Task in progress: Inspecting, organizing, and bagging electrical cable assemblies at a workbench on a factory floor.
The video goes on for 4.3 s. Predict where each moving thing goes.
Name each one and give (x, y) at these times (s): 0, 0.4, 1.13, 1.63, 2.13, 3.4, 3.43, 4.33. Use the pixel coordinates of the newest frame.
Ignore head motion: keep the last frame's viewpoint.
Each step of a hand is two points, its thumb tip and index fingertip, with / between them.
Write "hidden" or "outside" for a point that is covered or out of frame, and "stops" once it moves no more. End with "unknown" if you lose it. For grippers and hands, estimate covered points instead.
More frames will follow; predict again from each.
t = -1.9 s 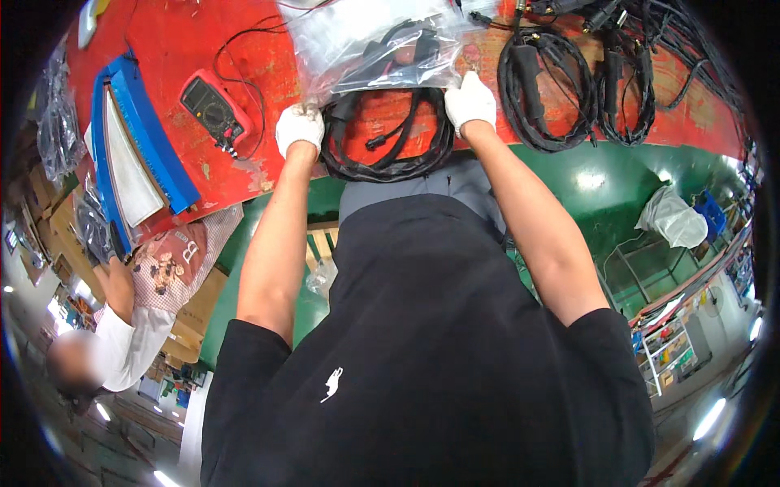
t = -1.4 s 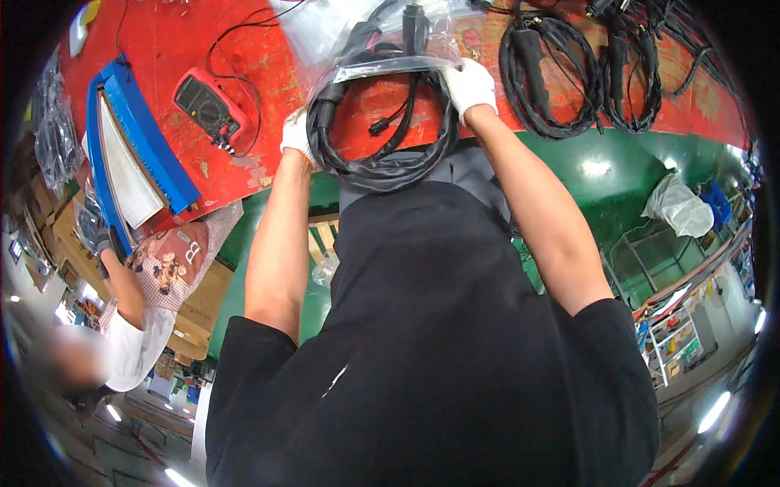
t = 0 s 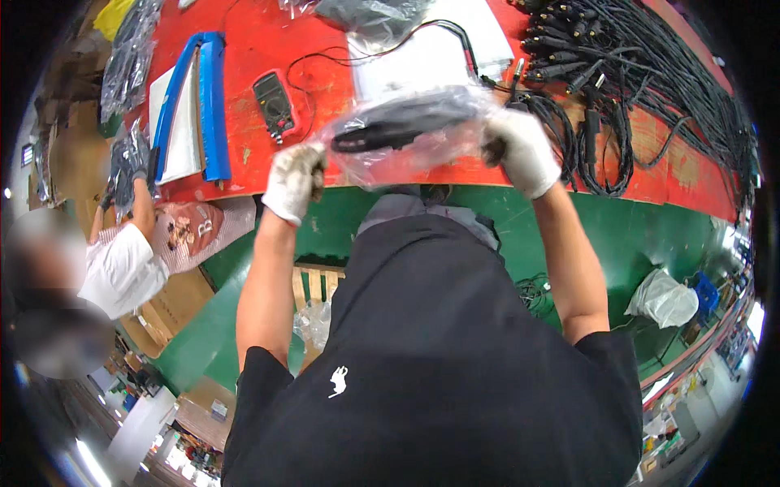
coiled black welding torch cable: (402, 124) (359, 126) (267, 40) (272, 20) (270, 41) stops
clear plastic bag: (402, 134) (359, 128) (272, 45) (265, 31) (266, 48) stops
coiled black welding torch cable: (545, 128) (545, 128) (545, 128) (545, 128) (545, 128) (442, 134) (441, 135) (408, 123)
red and black multimeter test probes: (469, 58) (469, 58) (469, 58) (469, 58) (469, 58) (469, 58) (469, 58) (462, 43)
left hand: (319, 145)/(323, 164) (248, 123)/(254, 145) (219, 78)/(228, 79) (210, 49)/(222, 49) (435, 110)/(423, 98) (411, 134)/(386, 104) (418, 136)/(399, 107) (457, 122)/(453, 100)
right hand: (496, 123)/(491, 142) (476, 35)/(477, 55) (288, 70)/(301, 79) (269, 60)/(277, 65) (561, 186)/(565, 202) (460, 190)/(473, 194) (459, 189)/(469, 197) (473, 63)/(484, 60)

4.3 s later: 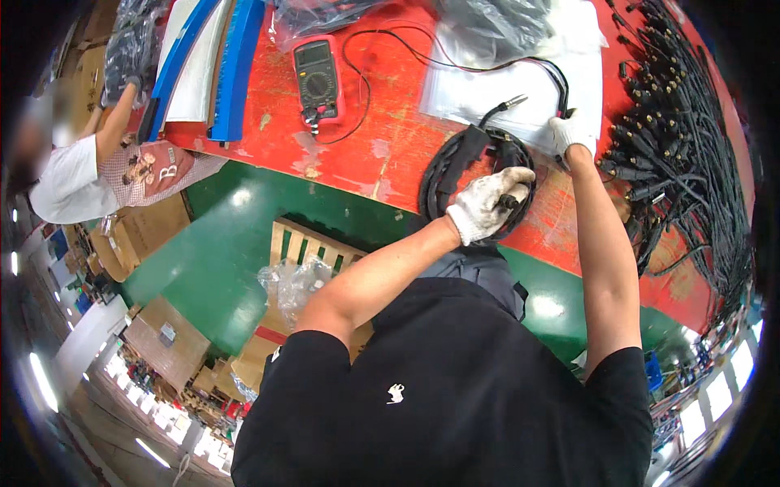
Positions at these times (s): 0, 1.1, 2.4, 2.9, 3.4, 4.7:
coiled black welding torch cable: (475, 180) (489, 188) (497, 190) (497, 189) (497, 190) (486, 189)
red and black multimeter test probes: (563, 103) (569, 134) (582, 134) (583, 133) (584, 123) (598, 162)
left hand: (524, 201)/(532, 174) (546, 170)/(541, 161) (527, 176)/(531, 151) (528, 179)/(529, 156) (526, 177)/(531, 151) (453, 164)/(425, 139)
right hand: (557, 119)/(567, 118) (553, 131)/(541, 137) (561, 125)/(553, 127) (558, 125)/(555, 127) (568, 110)/(566, 111) (584, 146)/(577, 148)

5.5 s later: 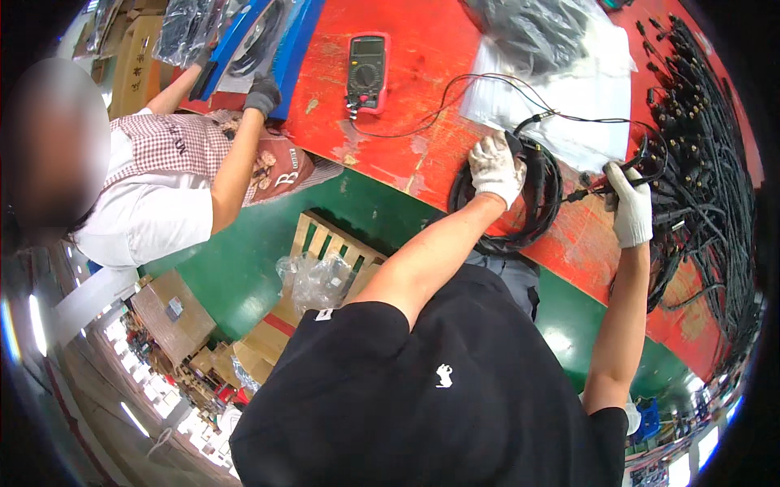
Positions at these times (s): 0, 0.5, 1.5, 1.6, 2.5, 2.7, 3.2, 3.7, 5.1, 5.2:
red and black multimeter test probes: (613, 185) (612, 180) (609, 177) (609, 177) (610, 179) (613, 183) (626, 194) (636, 148) (415, 22) (415, 22)
left hand: (517, 161)/(499, 133) (521, 164)/(496, 130) (519, 164)/(497, 131) (519, 164)/(496, 131) (521, 165)/(496, 130) (519, 165)/(493, 131) (559, 223)/(559, 206) (553, 242)/(549, 228) (504, 241)/(512, 237) (505, 235)/(516, 230)
right hand: (613, 164)/(608, 164) (612, 159)/(606, 161) (609, 158)/(602, 160) (609, 158)/(602, 159) (609, 159)/(603, 164) (606, 163)/(599, 166) (610, 179)/(604, 190) (620, 157)/(619, 157) (572, 210)/(578, 204) (557, 212)/(573, 204)

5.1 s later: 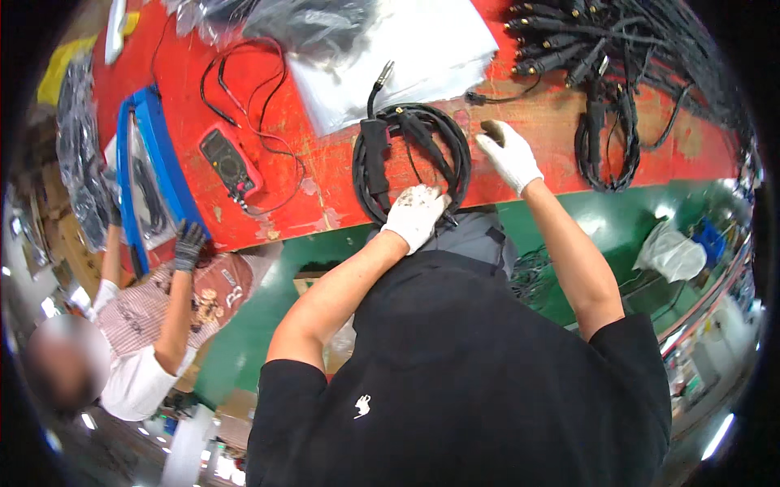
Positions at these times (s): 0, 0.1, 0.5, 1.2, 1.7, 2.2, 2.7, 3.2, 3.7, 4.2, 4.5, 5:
coiled black welding torch cable: (411, 164) (412, 165) (412, 166) (458, 162) stops
clear plastic bag: hidden hidden hidden hidden (407, 44) (415, 52) (410, 46) (407, 51) (413, 57) (407, 67) stops
left hand: (439, 210)/(444, 201) (434, 206)/(441, 193) (395, 165)/(355, 139) (404, 100)/(383, 87) (383, 71)/(377, 69) (369, 41)/(368, 45) (407, 63)/(388, 49) (376, 73)/(367, 67) (349, 80)/(334, 80) (352, 112)/(344, 122) (365, 121)/(371, 130) (388, 119)/(392, 129)
right hand: (479, 137)/(485, 124) (466, 150)/(481, 128) (448, 171)/(468, 125) (496, 169)/(513, 124) (495, 167)/(502, 122) (447, 71)/(436, 81) (464, 26)/(448, 38) (464, 25)/outside (483, 39)/(480, 22) (487, 72)/(484, 92) (489, 57)/(479, 79) (472, 81)/(474, 86)

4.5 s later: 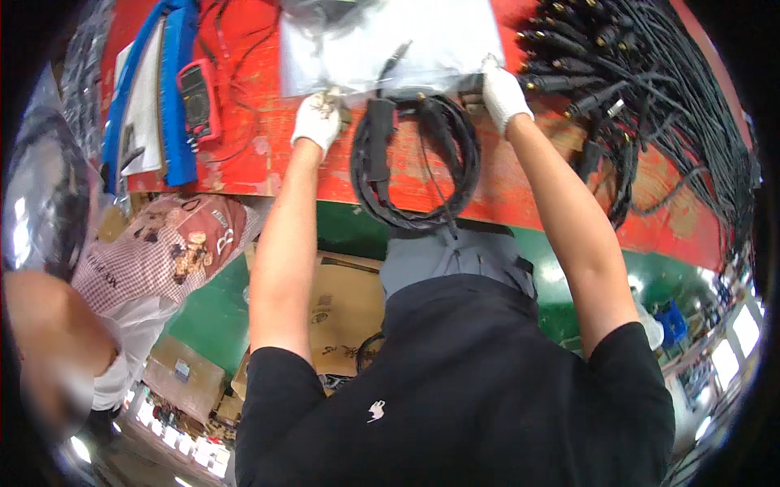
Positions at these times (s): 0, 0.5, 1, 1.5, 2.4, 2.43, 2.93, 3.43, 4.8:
clear plastic bag: (396, 49) (392, 48) (396, 58) (396, 57) (398, 54) (399, 55) (401, 59) (412, 58) (409, 79)
left hand: (338, 93)/(343, 104) (360, 96)/(362, 107) (338, 83)/(331, 100) (334, 73)/(350, 89) (338, 88)/(339, 91) (338, 88)/(339, 91) (345, 89)/(330, 85) (359, 104)/(343, 107) (347, 139)/(337, 142)
right hand: (489, 62)/(471, 82) (461, 80)/(461, 87) (483, 64)/(474, 84) (472, 69)/(458, 75) (476, 73)/(475, 83) (476, 75)/(475, 84) (477, 77)/(489, 77) (480, 97)/(494, 99) (479, 120)/(484, 126)

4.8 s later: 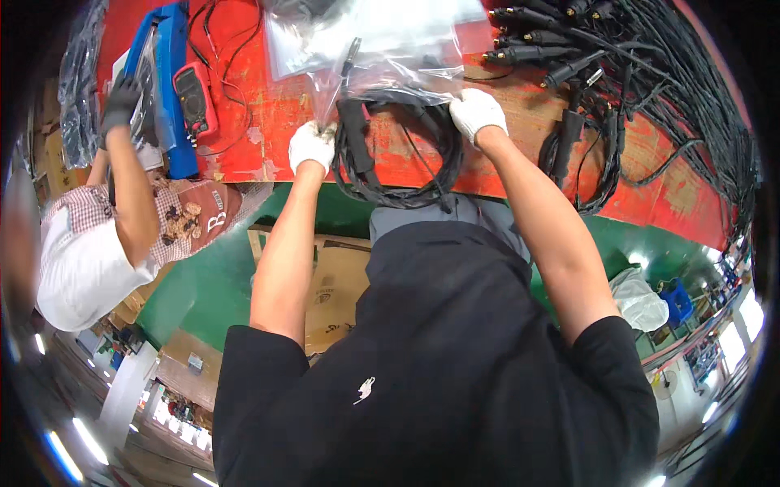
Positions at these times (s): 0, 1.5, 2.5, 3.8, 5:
coiled black welding torch cable: (397, 146) (385, 126) (392, 123) (391, 130) (239, 53)
clear plastic bag: (388, 63) (386, 112) (393, 98) (406, 122) (233, 40)
left hand: (334, 123)/(325, 127) (321, 167)/(327, 172) (358, 112)/(333, 89) (331, 163)/(324, 161) (167, 92)/(177, 99)
right hand: (457, 97)/(464, 102) (449, 184)/(453, 188) (447, 172)/(450, 153) (452, 190)/(462, 189) outside

